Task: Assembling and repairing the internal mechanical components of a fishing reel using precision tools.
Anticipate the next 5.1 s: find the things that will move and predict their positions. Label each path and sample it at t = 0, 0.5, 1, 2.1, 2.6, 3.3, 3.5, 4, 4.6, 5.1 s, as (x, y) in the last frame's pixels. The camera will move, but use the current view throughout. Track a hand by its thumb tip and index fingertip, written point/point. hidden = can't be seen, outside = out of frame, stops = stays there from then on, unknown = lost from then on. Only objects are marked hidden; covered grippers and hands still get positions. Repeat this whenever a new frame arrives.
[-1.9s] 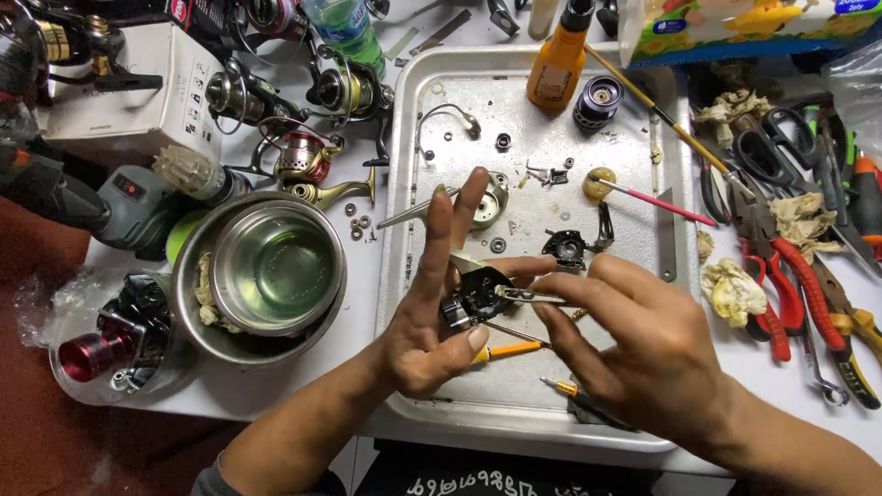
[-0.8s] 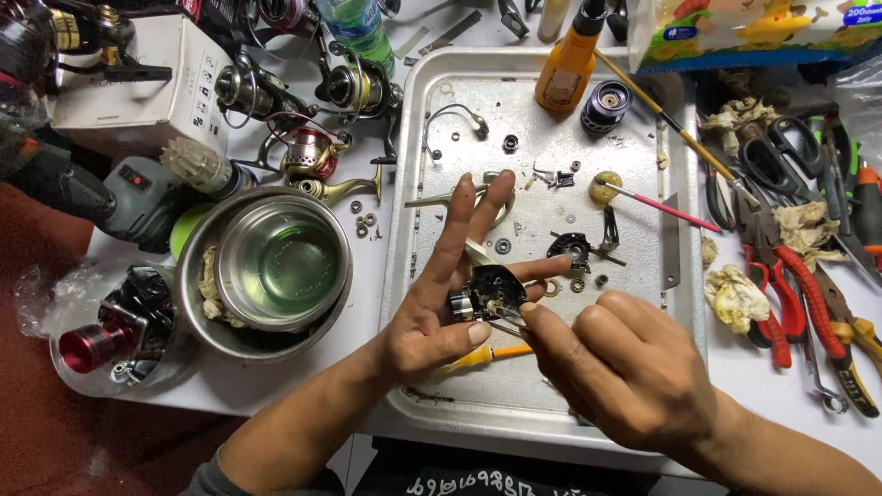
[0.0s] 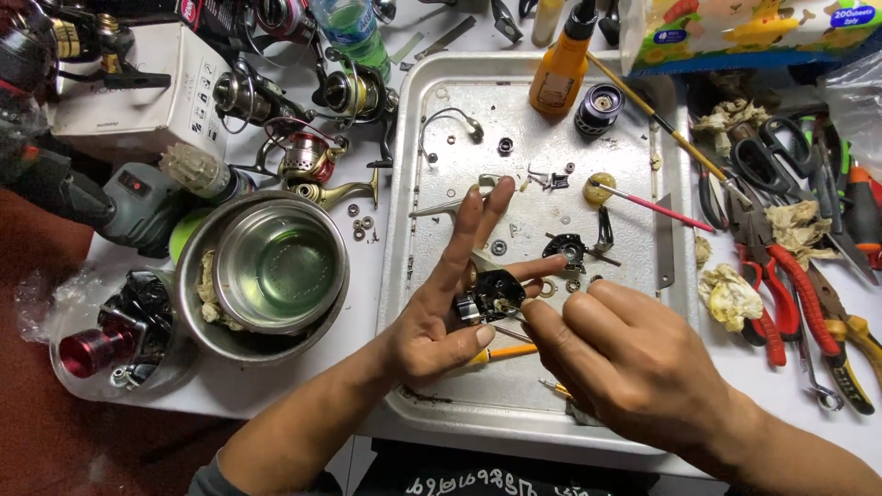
black fishing reel body with silver foot: (493, 293) (503, 298) (492, 290) (481, 285) (479, 280) (488, 284) (491, 285) (498, 299) (488, 283) (464, 276)
metal tweezers: (515, 316) (526, 309) (535, 303) (518, 291) (533, 273) (541, 280) (538, 280) (520, 287) (585, 278) (551, 252)
tiny greasy tissue wad: (500, 306) (503, 302) (506, 298) (499, 285) (504, 281) (512, 274) (510, 273) (526, 271) (546, 270) (532, 250)
left hand: (494, 328)/(476, 200) (501, 327)/(502, 227) (493, 324)/(466, 201) (483, 316)/(451, 225) (485, 316)/(441, 216) (496, 316)/(464, 194) (494, 322)/(474, 188) (499, 335)/(490, 197) (483, 312)/(472, 181) (507, 286)/(506, 247)
right hand: (537, 336)/(528, 304) (547, 317)/(545, 307) (534, 314)/(531, 297) (532, 305)/(532, 286) (554, 288)/(538, 278) (542, 292)/(538, 267) (541, 292)/(528, 263) (529, 298)/(533, 274) (593, 287)/(594, 263) (575, 255)/(563, 252)

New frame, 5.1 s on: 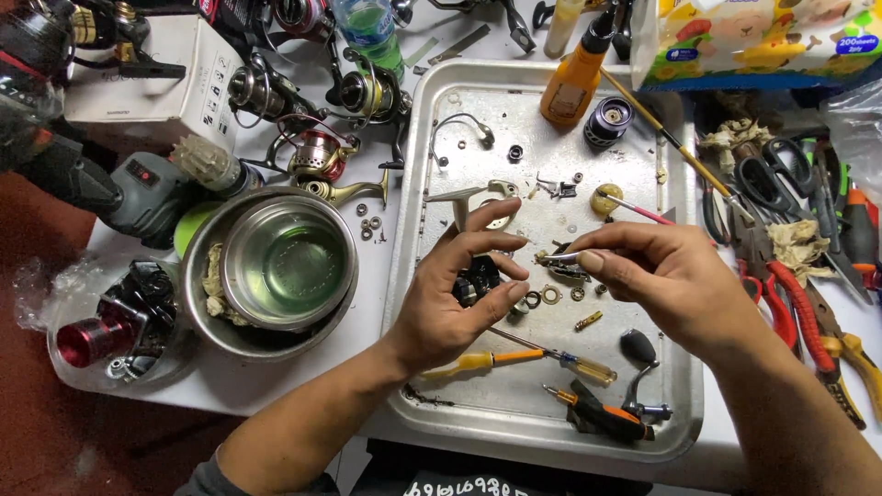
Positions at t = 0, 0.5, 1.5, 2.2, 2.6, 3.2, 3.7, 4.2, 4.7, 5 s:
black fishing reel body with silver foot: (478, 278) (469, 282) (111, 329) (154, 324) (500, 264) (515, 272) (497, 278) (494, 292) (482, 267) (506, 297)
metal tweezers: (565, 258) (550, 267) (645, 255) (659, 265) (596, 342) (517, 383) stops
crumpled stained tissue: (732, 309) (732, 309) (732, 309) (732, 309) (732, 309) (732, 309) (732, 309) (743, 284) (510, 275) (529, 266)
tiny greasy tissue wad: (542, 256) (518, 271) (150, 280) hidden hidden hidden hidden hidden hidden hidden
left hand: (520, 290)/(521, 252) (524, 294)/(521, 259) (156, 285)/(152, 270) (209, 284)/(195, 272) (540, 268)/(548, 285) (502, 261)/(536, 259) (458, 239)/(537, 223) (482, 259)/(544, 236) (519, 285)/(531, 280) (500, 276)/(527, 262)
right hand: (585, 262)/(572, 259) (559, 276)/(548, 270) (663, 257)/(659, 255) (677, 272)/(672, 266) (613, 344)/(625, 344) (539, 373)/(536, 369) (763, 298)/(776, 279) (778, 306)/(795, 296) (530, 299)/(514, 256) (548, 287)/(540, 252)

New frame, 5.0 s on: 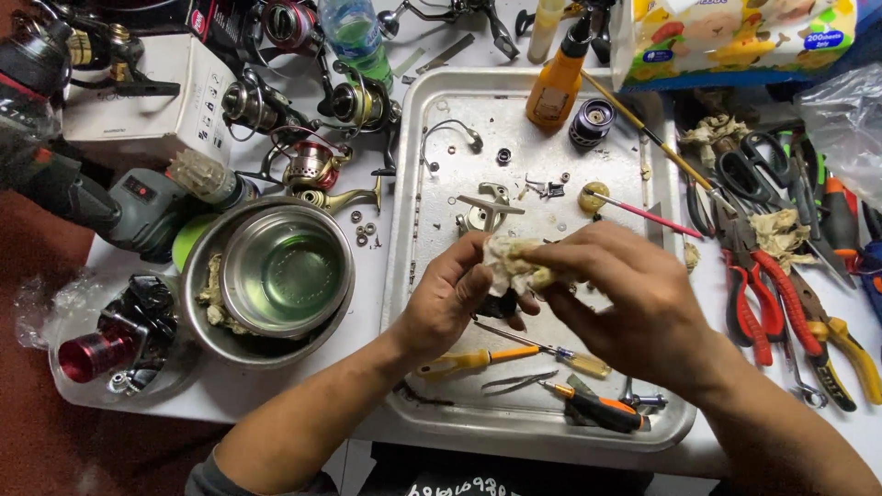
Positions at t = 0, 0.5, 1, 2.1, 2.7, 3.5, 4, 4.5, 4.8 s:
black fishing reel body with silver foot: (496, 296) (480, 268) (473, 225) (477, 217) (467, 285) (482, 277) (485, 286) (501, 312) (484, 319)
crumpled stained tissue: (515, 265) (485, 301) hidden (469, 307) (571, 255) (532, 305) (558, 271) (512, 302) (498, 300)
left hand: (488, 275)/(515, 261) (463, 255)/(508, 234) (474, 276)/(502, 225) (477, 246)/(508, 203) (433, 225)/(499, 193) (505, 293)/(514, 219) (461, 254)/(481, 194) (485, 266)/(525, 216) (476, 269)/(523, 225)
right hand: (534, 284)/(525, 250) (491, 302)/(498, 296) (481, 287)/(494, 300) (474, 304)/(478, 298) (579, 258)/(572, 241) (519, 313)/(519, 290) (548, 274)/(551, 272) (520, 315)/(528, 288) (501, 315)/(491, 300)

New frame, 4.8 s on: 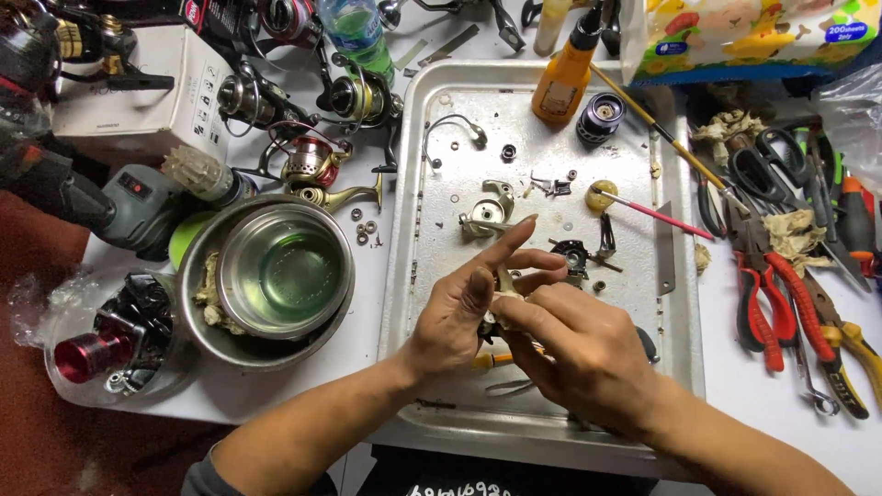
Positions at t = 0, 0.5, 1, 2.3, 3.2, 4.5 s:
black fishing reel body with silver foot: (491, 325) (493, 312) (490, 306) (476, 288) stops
crumpled stained tissue: (504, 302) (510, 290) (509, 282) (516, 312) (496, 328) (529, 320)
left hand: (482, 275)/(532, 227) (483, 247)/(529, 215) (480, 237)/(530, 214) (436, 245)/(490, 194) (457, 269)/(482, 203) (450, 247)/(476, 185)
right hand: (508, 320)/(498, 305) (530, 299)/(500, 286) (521, 293)/(499, 273) (511, 319)/(506, 303) (487, 316)/(484, 303) (529, 313)/(509, 298)

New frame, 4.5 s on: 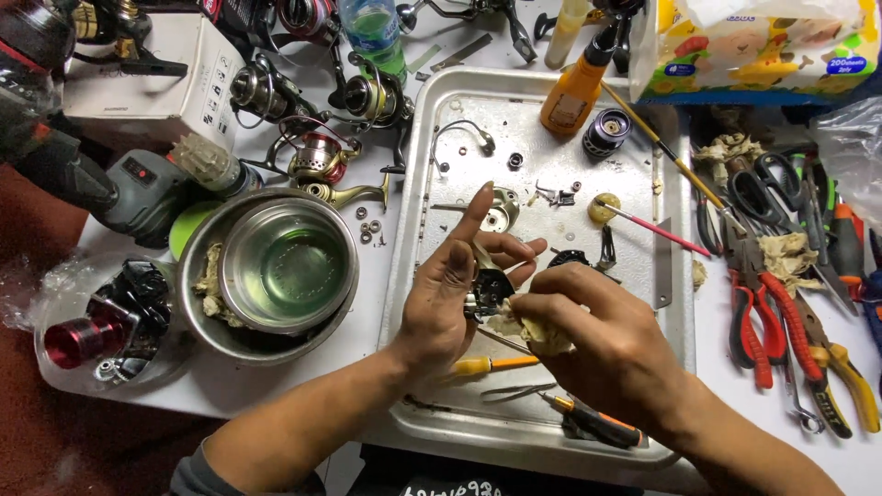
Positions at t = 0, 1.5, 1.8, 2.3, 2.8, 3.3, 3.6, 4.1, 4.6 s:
black fishing reel body with silver foot: (488, 291) (489, 238) (491, 239) (499, 301) (523, 327) (529, 325) (517, 313) (518, 327) (536, 266)
crumpled stained tissue: (535, 327) (496, 339) (521, 319) (578, 261) (537, 294) (542, 298) (558, 288) (534, 285) (574, 250)
left hand: (462, 251)/(488, 192) (505, 274)/(518, 217) (515, 292)/(519, 226) (494, 265)/(508, 197) (519, 305)/(559, 239) (511, 301)/(537, 223) (489, 283)/(514, 204) (493, 294)/(523, 207) (510, 270)/(524, 234)
right hand: (535, 320)/(517, 304) (499, 322)/(505, 320) (508, 322)/(511, 318) (577, 277)/(571, 248) (524, 308)/(532, 321) (524, 310)/(533, 323) (547, 292)/(546, 309) (523, 315)/(518, 310) (547, 284)/(552, 262)

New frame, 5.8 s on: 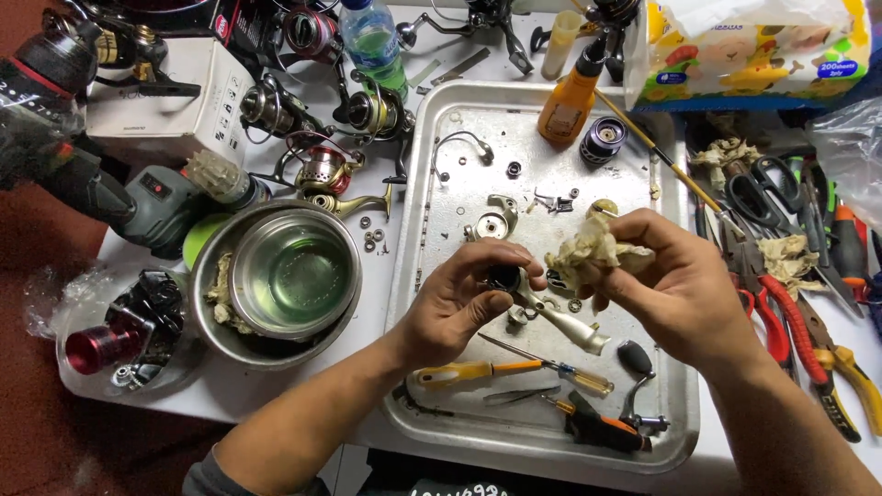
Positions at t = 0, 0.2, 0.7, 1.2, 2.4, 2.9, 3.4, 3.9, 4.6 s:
black fishing reel body with silver foot: (513, 282) (509, 286) (502, 326) (508, 332) (509, 361) (507, 335) (500, 351) (495, 315) (496, 314)
crumpled stained tissue: (593, 254) (565, 285) (570, 286) (544, 309) (523, 333) (549, 296) (517, 318) (519, 287) (554, 281)
left hand: (505, 300)/(522, 263) (504, 293)/(521, 246) (531, 356)/(527, 274) (544, 363)/(521, 229) (540, 387)/(526, 237) (546, 359)/(505, 221) (523, 349)/(515, 214) (538, 333)/(501, 205) (539, 336)/(508, 204)
right hand: (594, 274)/(597, 251) (564, 302)/(558, 277) (556, 301)/(564, 281) (535, 328)/(531, 312) (537, 350)/(514, 334) (552, 308)/(536, 284) (526, 341)/(516, 335) (534, 320)/(513, 290) (570, 308)/(548, 289)

